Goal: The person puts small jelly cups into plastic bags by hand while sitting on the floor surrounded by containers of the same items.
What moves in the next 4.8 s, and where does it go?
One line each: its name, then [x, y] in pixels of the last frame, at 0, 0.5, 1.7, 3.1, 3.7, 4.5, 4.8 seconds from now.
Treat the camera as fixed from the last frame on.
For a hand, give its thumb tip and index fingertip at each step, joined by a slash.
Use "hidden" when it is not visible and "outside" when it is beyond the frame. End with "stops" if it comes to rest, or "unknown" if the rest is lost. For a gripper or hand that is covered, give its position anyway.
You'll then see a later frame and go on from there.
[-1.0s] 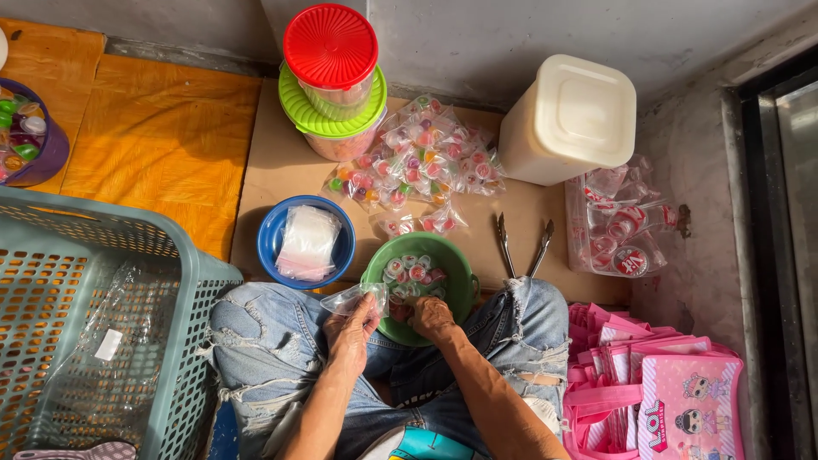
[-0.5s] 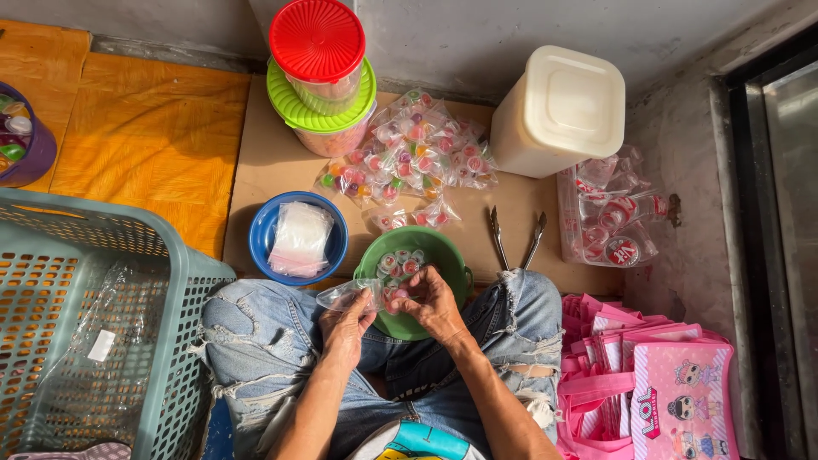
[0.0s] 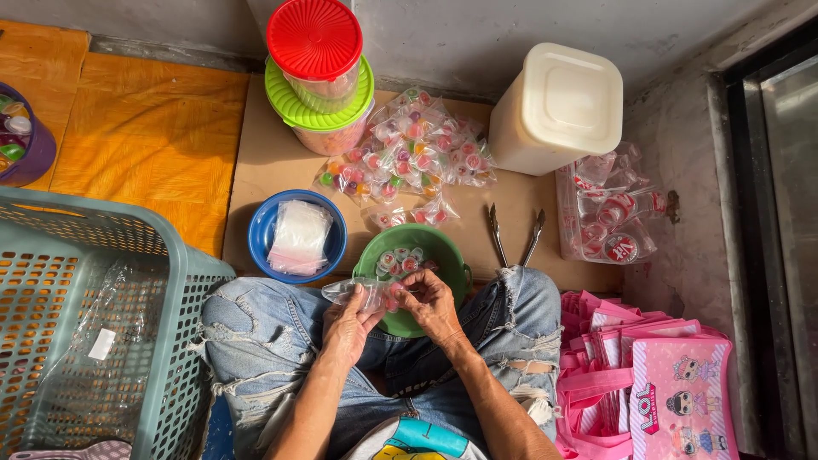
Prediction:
small clear zip bag: [357, 295] [357, 294] [360, 288] [373, 298] [356, 295] stops
left hand: [364, 280]/[365, 287] [377, 287]/[371, 288] [384, 290]/[376, 283] [365, 285]/[366, 276] [374, 290]/[358, 279] [372, 284]/[356, 283] [380, 289]/[363, 287]
right hand: [395, 291]/[402, 283] [381, 300]/[378, 296] [391, 303]/[396, 287] [396, 318]/[392, 331] [406, 301]/[410, 287] [387, 297]/[392, 290] [380, 309]/[391, 297]

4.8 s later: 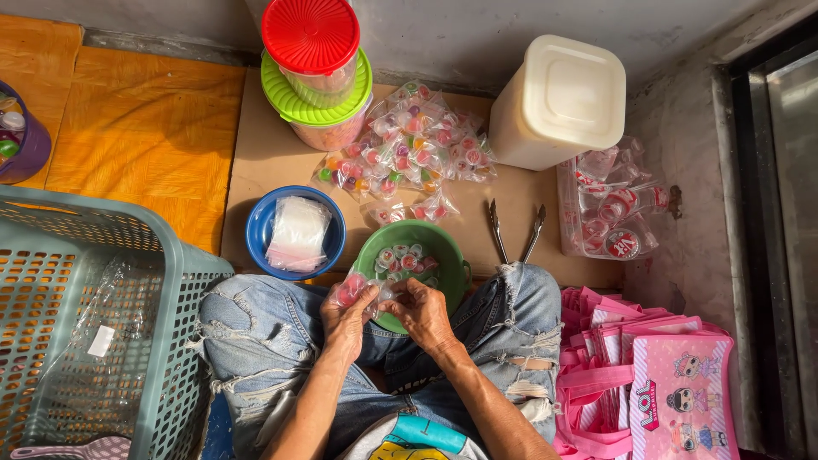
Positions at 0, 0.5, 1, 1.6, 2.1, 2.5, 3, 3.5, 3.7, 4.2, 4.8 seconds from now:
small clear zip bag: [359, 294] [365, 291] [360, 286] [366, 287] [367, 286] [364, 282] [371, 282] [396, 302] [402, 315] stops
left hand: [379, 286]/[362, 283] [377, 284]/[358, 281] [376, 281]/[356, 275] [382, 286]/[361, 277] [385, 287]/[365, 275] [374, 276]/[360, 269] [372, 285]/[360, 275] [385, 292]/[382, 288] [403, 305]/[400, 306] [399, 292]/[399, 298] [402, 298]/[406, 302]
right hand: [379, 306]/[390, 294] [395, 275]/[397, 282] [412, 302]/[418, 298] [397, 286]/[407, 280] [387, 297]/[391, 292] [383, 299]/[387, 292] [395, 296]/[388, 295] [414, 286]/[416, 284] [417, 294]/[418, 285] [419, 287]/[425, 281] [413, 291]/[424, 285]

